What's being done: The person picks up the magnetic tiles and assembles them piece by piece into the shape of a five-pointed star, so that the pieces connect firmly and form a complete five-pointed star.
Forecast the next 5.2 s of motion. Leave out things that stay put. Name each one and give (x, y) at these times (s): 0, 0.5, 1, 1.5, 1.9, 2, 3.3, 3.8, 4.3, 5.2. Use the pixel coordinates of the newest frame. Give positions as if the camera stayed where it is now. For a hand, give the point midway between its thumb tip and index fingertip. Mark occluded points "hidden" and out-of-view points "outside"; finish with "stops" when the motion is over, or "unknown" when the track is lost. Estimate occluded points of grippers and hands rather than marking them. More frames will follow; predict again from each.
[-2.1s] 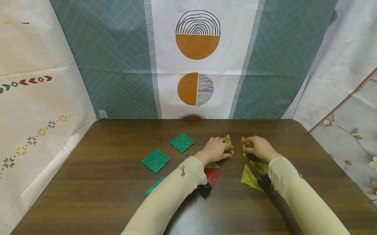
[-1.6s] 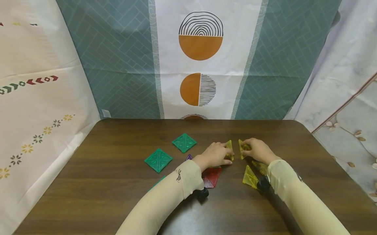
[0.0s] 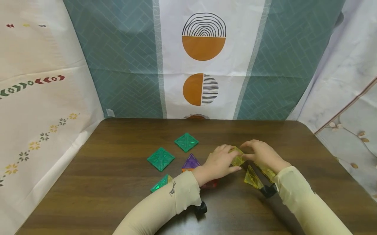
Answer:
yellow triangular magnetic tile: (253, 178) (253, 178) (253, 178) (256, 181) (255, 180) (255, 181) (246, 182) stops
yellow triangular magnetic tile: (269, 173) (269, 173) (269, 173) (267, 171) (267, 171) (267, 171) (259, 180) (256, 181) (257, 178) (257, 178)
left hand: (240, 162) (248, 171) (259, 181) (261, 185) (260, 187) (259, 188) (249, 189) (249, 189) (247, 179) (207, 166)
right hand: (240, 152) (249, 155) (260, 163) (263, 170) (264, 172) (264, 172) (253, 179) (251, 180) (251, 174) (228, 161)

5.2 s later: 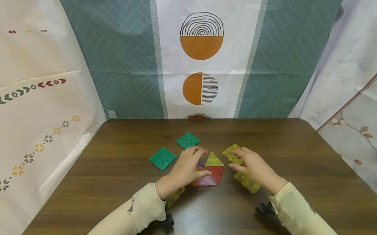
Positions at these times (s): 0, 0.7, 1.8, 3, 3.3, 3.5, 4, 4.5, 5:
left hand: (208, 164) (193, 175) (194, 175) (188, 165) (186, 165) (186, 166) (186, 166) (186, 166) (185, 162)
right hand: (229, 160) (215, 168) (219, 167) (218, 166) (219, 165) (219, 165) (219, 165) (219, 165) (219, 161)

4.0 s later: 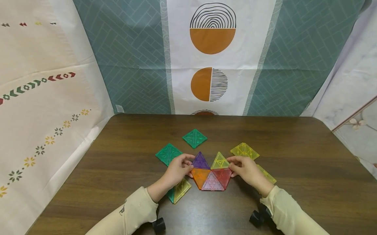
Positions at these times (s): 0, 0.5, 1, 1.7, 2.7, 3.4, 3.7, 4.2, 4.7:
left hand: (193, 163) (192, 163) (191, 159) (192, 158) (194, 160) (197, 161) (201, 163) (203, 168) (203, 169)
right hand: (227, 164) (226, 163) (227, 159) (227, 157) (224, 158) (220, 159) (220, 159) stops

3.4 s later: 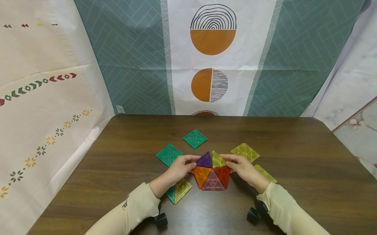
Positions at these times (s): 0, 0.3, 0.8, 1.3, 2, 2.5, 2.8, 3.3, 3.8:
multicolored five-triangle magnetic tile assembly: (212, 169) (212, 168) (212, 168) (212, 167) (212, 167) (212, 167) (212, 167) (212, 164) (211, 161)
left hand: (197, 161) (202, 163) (204, 169) (204, 169) (204, 170) (204, 174) (203, 173) (202, 170) (202, 168)
right hand: (221, 160) (220, 159) (219, 160) (218, 161) (218, 163) (216, 167) (215, 170) (215, 167) (215, 164)

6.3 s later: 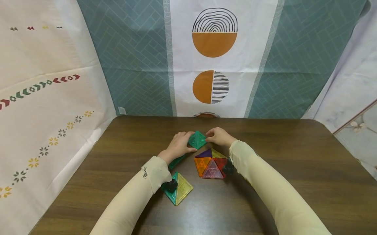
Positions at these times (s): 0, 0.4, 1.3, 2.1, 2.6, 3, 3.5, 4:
green two-triangle magnetic tile square: (197, 140) (199, 139) (199, 135) (199, 141) (200, 144) (201, 146) stops
left hand: (194, 142) (196, 140) (189, 129) (189, 139) (191, 142) stops
right hand: (204, 138) (204, 138) (206, 129) (204, 133) (204, 137) (204, 140) (203, 143) (202, 144)

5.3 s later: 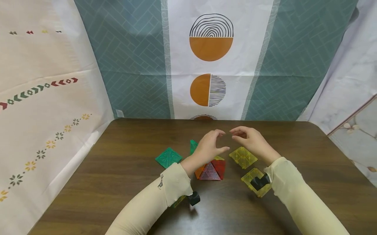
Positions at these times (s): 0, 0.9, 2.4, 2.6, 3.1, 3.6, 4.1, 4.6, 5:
yellow triangular magnetic tile: (239, 157) (240, 157) (238, 151) (235, 148) (228, 145) (221, 144) (217, 146) stops
yellow triangular magnetic tile: (247, 157) (248, 157) (247, 150) (245, 148) (237, 147) (229, 146) (224, 150) (222, 152) (221, 152)
left hand: (225, 141) (239, 159) (238, 152) (236, 150) (223, 139) (217, 137) (215, 139) (216, 142) (216, 143)
right hand: (230, 135) (248, 154) (248, 145) (247, 143) (238, 141) (231, 141) (227, 145) (225, 148) (224, 150)

